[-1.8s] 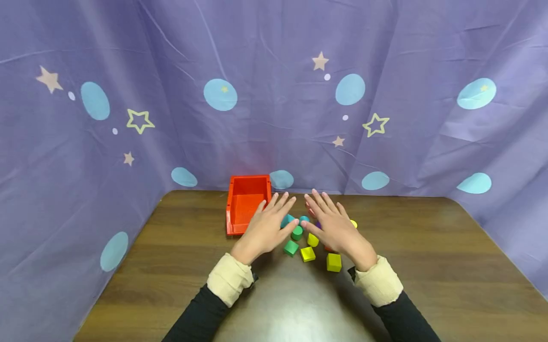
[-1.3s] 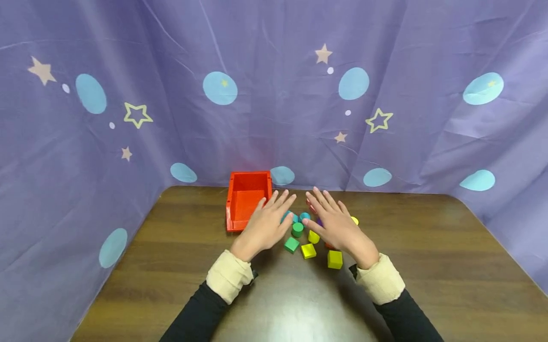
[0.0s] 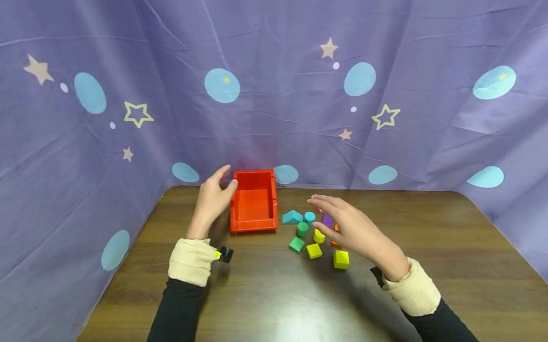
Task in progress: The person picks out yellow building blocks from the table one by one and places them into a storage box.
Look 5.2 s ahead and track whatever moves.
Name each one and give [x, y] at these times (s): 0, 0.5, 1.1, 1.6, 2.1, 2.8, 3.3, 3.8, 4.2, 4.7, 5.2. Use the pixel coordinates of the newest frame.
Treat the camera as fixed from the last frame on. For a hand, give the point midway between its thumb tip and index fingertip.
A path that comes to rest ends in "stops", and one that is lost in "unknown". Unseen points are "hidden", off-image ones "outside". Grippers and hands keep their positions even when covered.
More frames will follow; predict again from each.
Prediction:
yellow cube block: [342, 259] [342, 259] [342, 259] [340, 261] [340, 262] [338, 263] [338, 260] [333, 227] [322, 194] [298, 169] [274, 151]
left hand: [227, 173] [224, 185] [227, 191] stops
right hand: [305, 214] [313, 238] [328, 256] [329, 266] [328, 265] [329, 269] [329, 265] [325, 233] [313, 200] [289, 175] [265, 157]

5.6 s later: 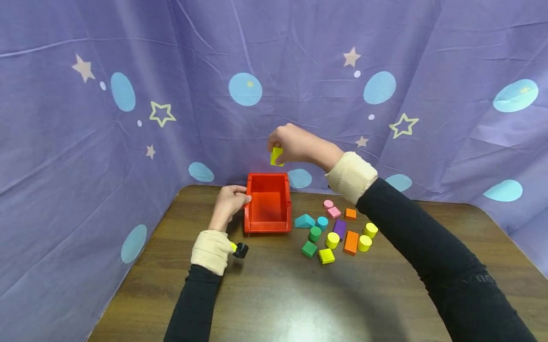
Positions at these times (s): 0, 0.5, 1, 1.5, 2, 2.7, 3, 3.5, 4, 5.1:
yellow cube block: [277, 157] [266, 169] [266, 177] [266, 184] [264, 190] [263, 195] [262, 199] stops
right hand: [268, 160] [258, 170] [257, 177] [258, 182] [256, 189] [255, 193] [253, 196] [252, 199] [252, 200] [256, 191]

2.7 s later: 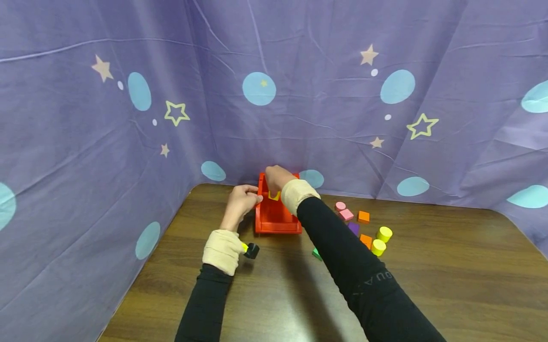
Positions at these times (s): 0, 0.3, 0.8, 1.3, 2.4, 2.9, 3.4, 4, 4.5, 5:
right hand: [266, 193] [264, 196] [263, 199] [263, 200] [267, 191] [267, 177] [275, 158] [301, 164] [321, 200] [333, 239]

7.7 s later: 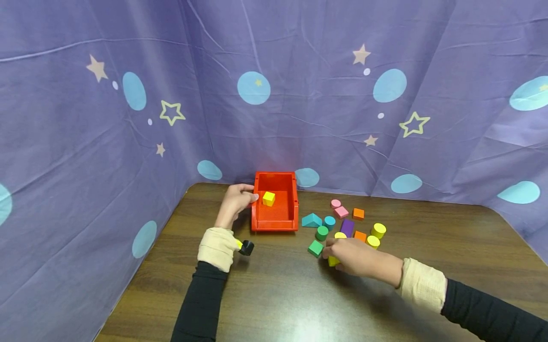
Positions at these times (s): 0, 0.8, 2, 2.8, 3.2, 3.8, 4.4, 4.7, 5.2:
flat yellow square block: [333, 260] [333, 259] [333, 213] [304, 186] [289, 180] [275, 183] [267, 186] [264, 191] [267, 195]
right hand: [324, 265] [323, 264] [324, 218] [295, 192] [279, 186] [268, 189] [261, 188] [261, 190] [262, 193]

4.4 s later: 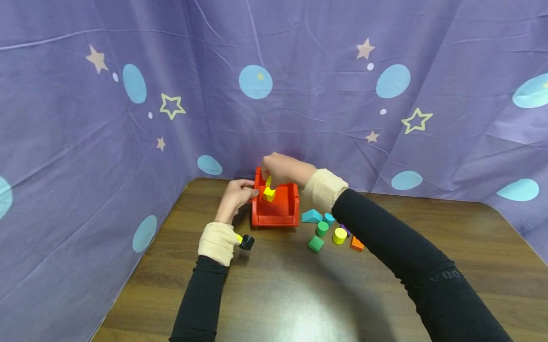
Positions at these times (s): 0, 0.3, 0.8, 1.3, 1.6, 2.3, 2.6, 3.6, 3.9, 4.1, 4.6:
flat yellow square block: [269, 182] [266, 187] [268, 191] [268, 196] [268, 197] [271, 203] [272, 205] [272, 210] stops
right hand: [262, 184] [262, 186] [263, 189] [262, 194] [261, 197] [261, 203] [259, 205] stops

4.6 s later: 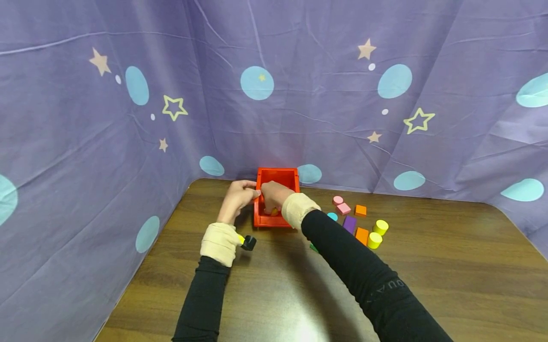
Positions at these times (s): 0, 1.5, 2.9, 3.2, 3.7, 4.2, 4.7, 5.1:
right hand: [263, 208] [266, 199] [303, 192] [316, 199] [334, 220] [334, 236] [332, 240] [333, 243]

